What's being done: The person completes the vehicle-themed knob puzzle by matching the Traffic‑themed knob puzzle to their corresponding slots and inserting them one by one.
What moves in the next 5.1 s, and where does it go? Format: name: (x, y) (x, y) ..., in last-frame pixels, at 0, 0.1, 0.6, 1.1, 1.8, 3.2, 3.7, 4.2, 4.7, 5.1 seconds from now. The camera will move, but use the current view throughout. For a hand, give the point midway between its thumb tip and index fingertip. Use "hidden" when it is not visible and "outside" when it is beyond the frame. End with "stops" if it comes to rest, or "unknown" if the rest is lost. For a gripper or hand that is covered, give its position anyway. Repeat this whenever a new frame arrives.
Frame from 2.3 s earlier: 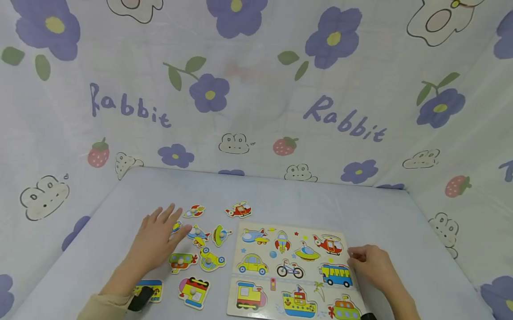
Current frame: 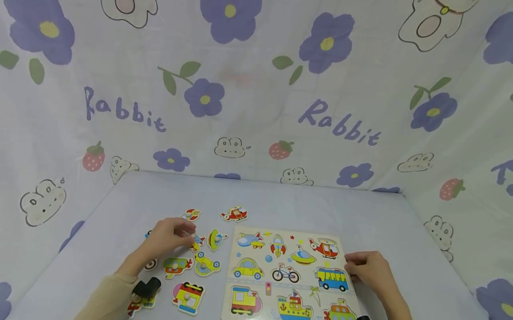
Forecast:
blue and yellow airplane puzzle piece: (196, 241) (196, 241) (195, 242) (196, 242) (196, 240) (227, 235) (237, 240) (249, 243) (254, 242) (254, 242)
left hand: (206, 229) (206, 228) (205, 228) (204, 227) (205, 225) (233, 222) (243, 226) (251, 229) (257, 228) (257, 228)

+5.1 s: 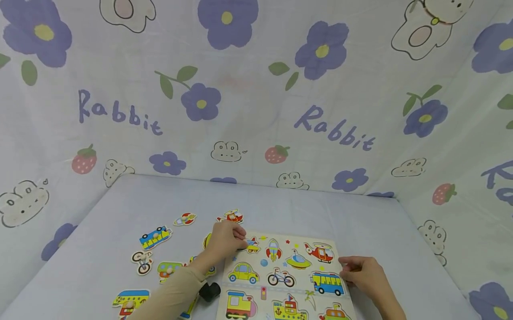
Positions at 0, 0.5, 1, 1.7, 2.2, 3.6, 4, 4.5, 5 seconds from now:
left hand: (252, 232) (252, 232) (251, 232) (251, 232) (252, 232) (195, 208) stops

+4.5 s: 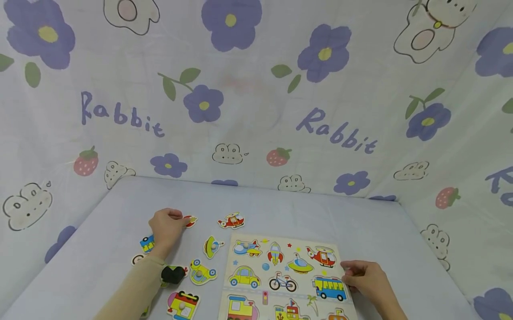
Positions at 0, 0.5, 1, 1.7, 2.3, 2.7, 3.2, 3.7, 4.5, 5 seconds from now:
red-finned rocket puzzle piece: (188, 221) (189, 221) (189, 219) (195, 216) (210, 216) (221, 220) (237, 226) (247, 236) (270, 250) (270, 253)
left hand: (197, 211) (197, 211) (196, 209) (203, 206) (217, 205) (228, 209) (241, 216) (252, 221) (273, 235) (273, 239)

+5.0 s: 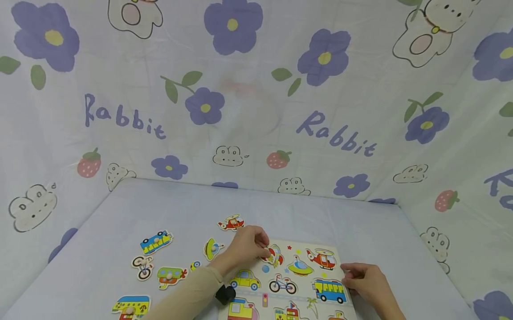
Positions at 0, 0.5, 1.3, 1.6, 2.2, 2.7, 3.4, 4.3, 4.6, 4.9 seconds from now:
left hand: (273, 241) (277, 243) (280, 245) (279, 245) (279, 244) (279, 244) (279, 244) (279, 244) (278, 240) (249, 231)

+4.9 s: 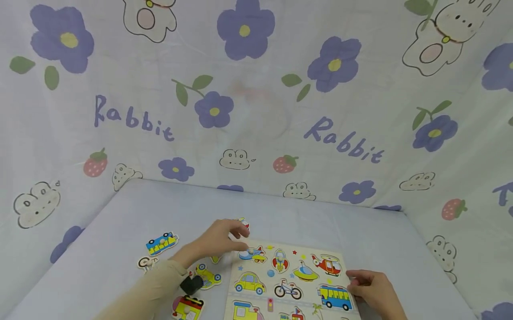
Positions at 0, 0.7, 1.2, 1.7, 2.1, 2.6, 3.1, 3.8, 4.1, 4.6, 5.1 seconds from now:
yellow and blue UFO puzzle piece: (216, 257) (216, 257) (217, 252) (217, 253) (217, 253) (217, 246) (223, 244) (256, 255) (272, 258) (303, 268) (308, 275)
left hand: (255, 234) (228, 240) (229, 242) (229, 243) (228, 242) (227, 235) (233, 232) (260, 242) (273, 245) (303, 254) (308, 258)

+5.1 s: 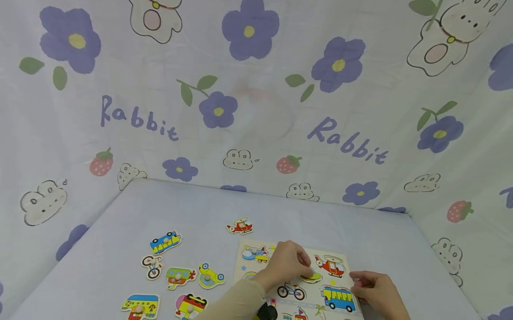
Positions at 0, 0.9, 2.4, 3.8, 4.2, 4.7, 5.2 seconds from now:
left hand: (312, 259) (312, 260) (314, 260) (274, 221) (249, 215) stops

